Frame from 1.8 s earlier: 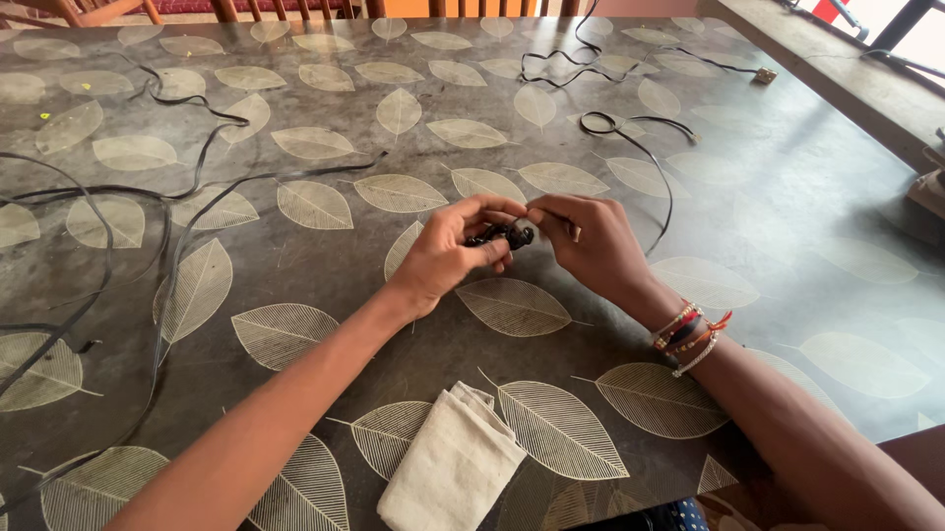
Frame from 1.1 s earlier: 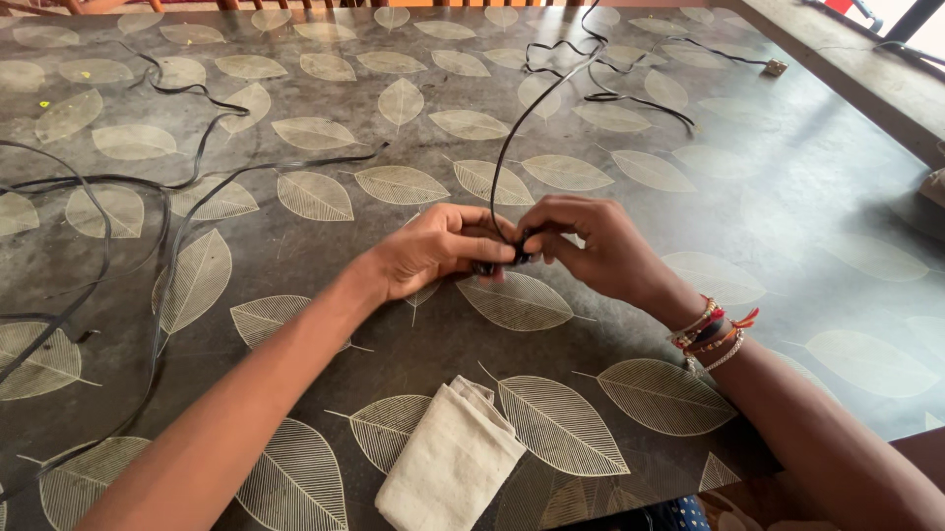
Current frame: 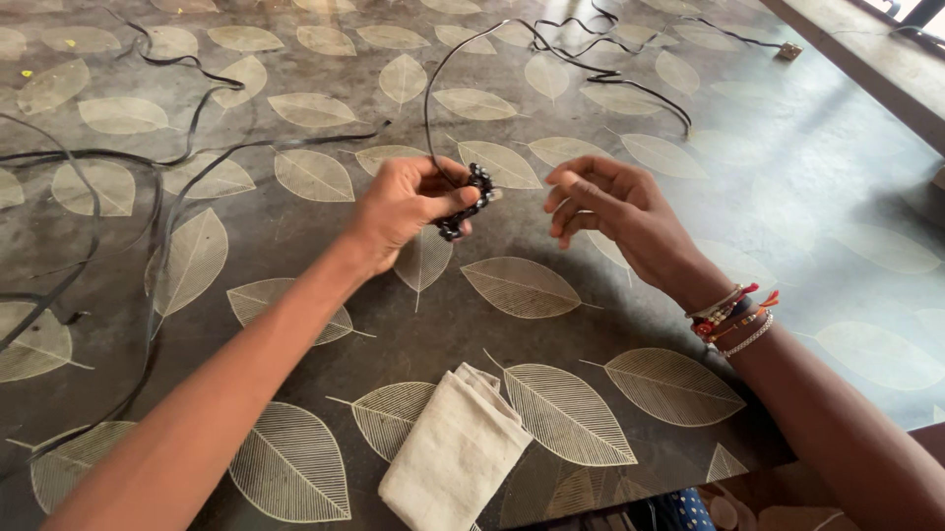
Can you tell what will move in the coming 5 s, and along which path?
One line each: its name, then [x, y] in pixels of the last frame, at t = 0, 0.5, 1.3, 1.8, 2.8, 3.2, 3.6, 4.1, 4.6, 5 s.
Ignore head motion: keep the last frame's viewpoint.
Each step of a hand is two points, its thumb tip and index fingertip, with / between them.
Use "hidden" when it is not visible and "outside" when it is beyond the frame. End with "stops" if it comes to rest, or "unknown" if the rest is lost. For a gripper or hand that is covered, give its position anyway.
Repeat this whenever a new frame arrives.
black cable with knotted bundle: [470, 202] [505, 218] [491, 205] [512, 230] [543, 245] [539, 219] [546, 225] [535, 207] [528, 202] [521, 215]
left hand: [476, 194]/[479, 187] [528, 238]/[517, 212] [491, 205]/[498, 175] [501, 194]/[509, 188] [526, 248]/[526, 223] [517, 228]/[529, 196] [523, 233]/[536, 203] [513, 214]/[518, 198] [505, 203]/[513, 189] [502, 218]/[519, 203]
right hand: [573, 181]/[556, 189] [522, 224]/[519, 190] [609, 134]/[584, 175] [607, 145]/[587, 183] [572, 169]/[555, 184] [561, 180]/[547, 198] [555, 185]/[546, 210] [551, 195]/[554, 228] [557, 186]/[560, 249] [546, 204]/[547, 245]

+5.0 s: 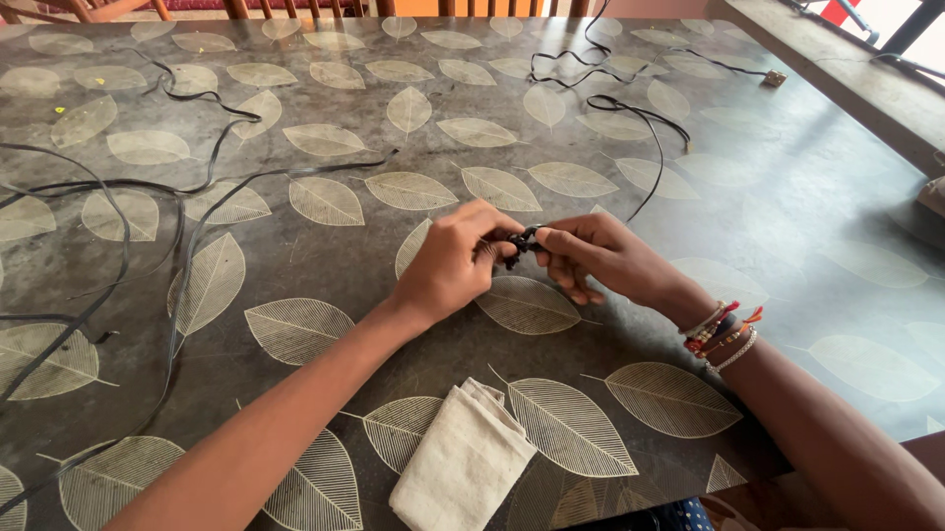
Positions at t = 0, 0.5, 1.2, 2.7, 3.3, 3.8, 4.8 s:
left hand: [503, 245]/[518, 231] [526, 260]/[519, 234] [518, 261]/[516, 241] [506, 240]/[515, 240] [513, 240]/[519, 236] [502, 247]/[512, 225] [521, 263]/[531, 243]
right hand: [544, 231]/[547, 270] [541, 228]/[536, 266] [533, 250]/[525, 232] [524, 245]/[532, 221] [522, 264]/[531, 251] [521, 256]/[522, 245] [534, 222]/[559, 233]

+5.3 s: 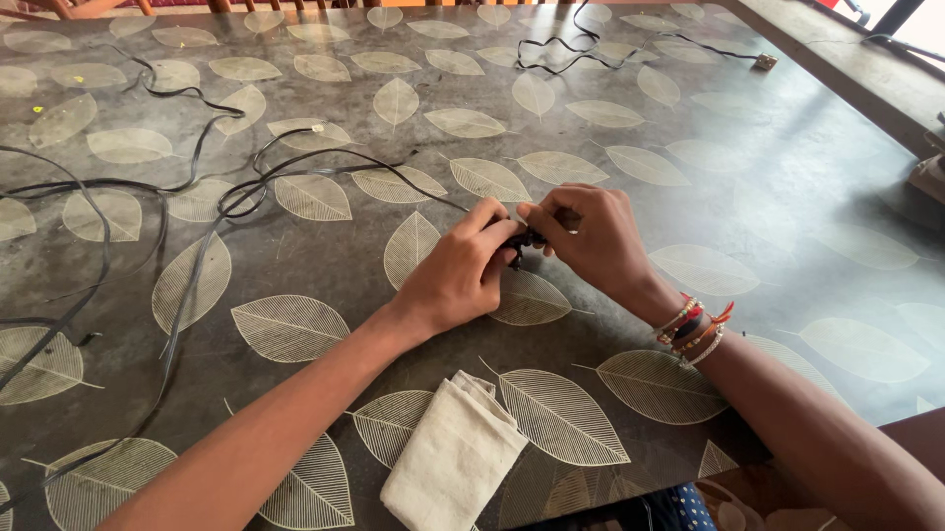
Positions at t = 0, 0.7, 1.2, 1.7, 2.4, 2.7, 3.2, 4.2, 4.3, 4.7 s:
black cable with knotted bundle: [524, 239] [510, 221] [510, 206] [482, 178] [493, 184] [493, 184] [495, 186] [519, 197] [516, 199] [499, 189]
left hand: [507, 253]/[518, 235] [511, 236]/[512, 225] [501, 222]/[503, 207] [475, 200]/[474, 183] [483, 202]/[481, 193] [485, 200]/[482, 191] [488, 197]/[486, 191] [505, 203]/[507, 197] [499, 202]/[502, 191] [485, 201]/[492, 196]
right hand: [520, 211]/[538, 227] [522, 228]/[537, 236] [528, 237]/[517, 225] [545, 206]/[558, 238] [668, 110]/[631, 151] [672, 99]/[675, 168] [709, 90]/[716, 126] [541, 217]/[537, 235] [543, 210]/[533, 226] [574, 185]/[553, 189]

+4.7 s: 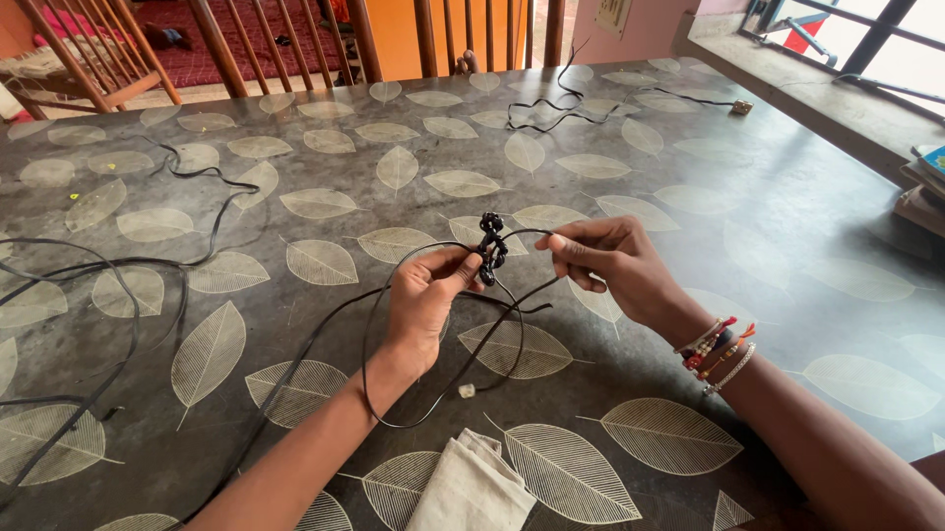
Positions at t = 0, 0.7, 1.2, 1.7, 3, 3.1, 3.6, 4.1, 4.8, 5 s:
black cable with knotted bundle: [490, 249] [462, 245] [442, 233] [489, 260] [474, 253] [479, 256] [493, 280] [494, 281] [515, 309] [522, 308]
left hand: [478, 260]/[484, 255] [453, 250]/[448, 241] [432, 238]/[430, 228] [471, 273]/[477, 258] [464, 257]/[462, 246] [472, 265]/[470, 253] [479, 287]/[482, 274] [490, 288]/[481, 278] [507, 318]/[505, 303] [505, 315]/[504, 303]
right hand: [559, 242]/[540, 246] [674, 163]/[659, 169] [638, 182]/[634, 189] [534, 261]/[535, 247] [533, 245]/[531, 235] [517, 272]/[513, 263] [522, 266]/[516, 254] [537, 261]/[524, 245] [546, 265]/[537, 258] [543, 264]/[538, 258]

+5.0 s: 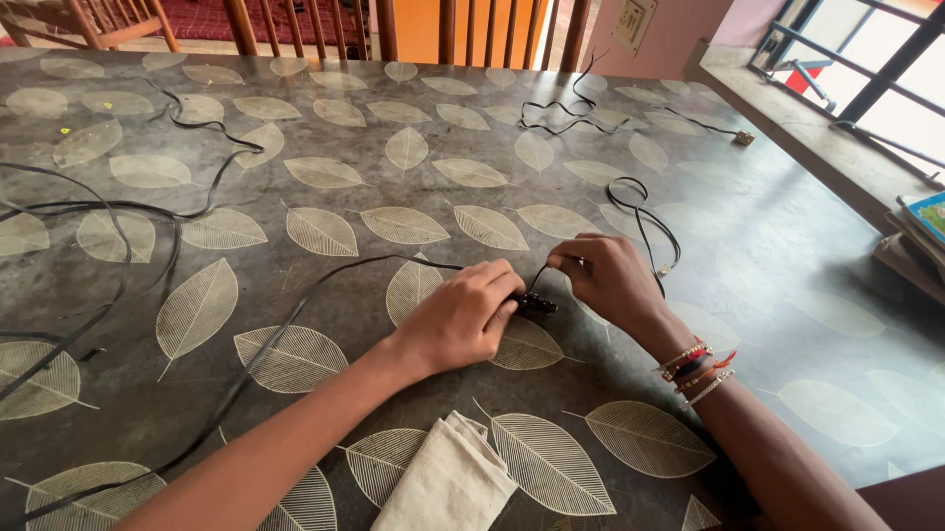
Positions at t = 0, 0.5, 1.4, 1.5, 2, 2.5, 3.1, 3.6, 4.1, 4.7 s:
black cable with knotted bundle: [532, 302] [522, 296] [531, 301] [534, 311] [533, 303] [527, 269] [510, 256] [524, 265] [529, 271] [513, 260]
left hand: [515, 308]/[515, 296] [519, 310]/[513, 287] [528, 316]/[533, 282] [533, 324]/[537, 287] [527, 319]/[531, 288] [513, 278]/[520, 267] [504, 260]/[511, 259] [511, 277]/[516, 265] [511, 282]/[517, 266] [499, 263]/[509, 264]
right hand: [556, 262]/[551, 256] [549, 266]/[540, 258] [558, 272]/[542, 267] [551, 275]/[539, 268] [565, 279]/[544, 272] [562, 294]/[554, 296] [525, 281]/[547, 290] [521, 290]/[542, 279] [532, 290]/[523, 256] [535, 287]/[523, 276]

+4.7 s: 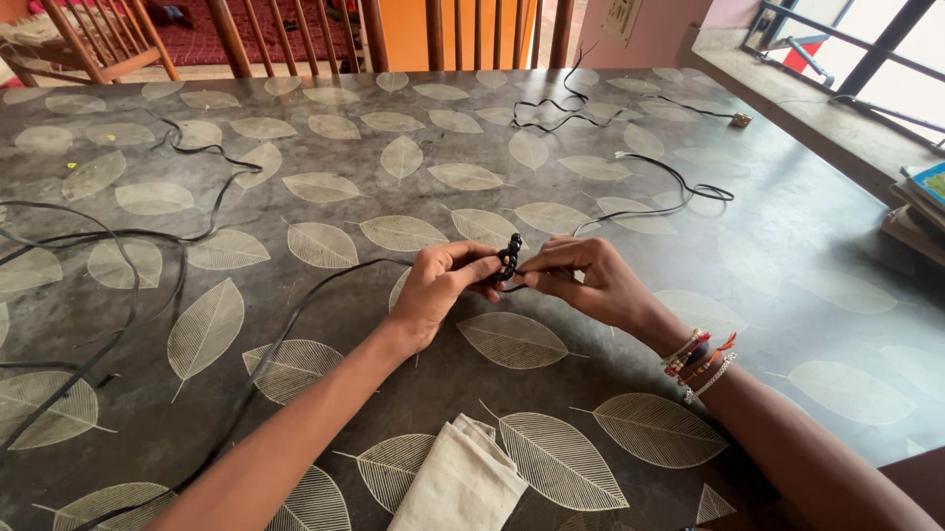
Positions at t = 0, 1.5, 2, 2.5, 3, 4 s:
black cable with knotted bundle: [508, 260] [525, 274] [520, 262] [516, 267] [514, 258] [521, 270]
right hand: [531, 285]/[518, 275] [560, 244]/[547, 229] [649, 148]/[643, 141] [632, 151]/[629, 146] [666, 150]/[660, 134] [530, 276]/[526, 251]

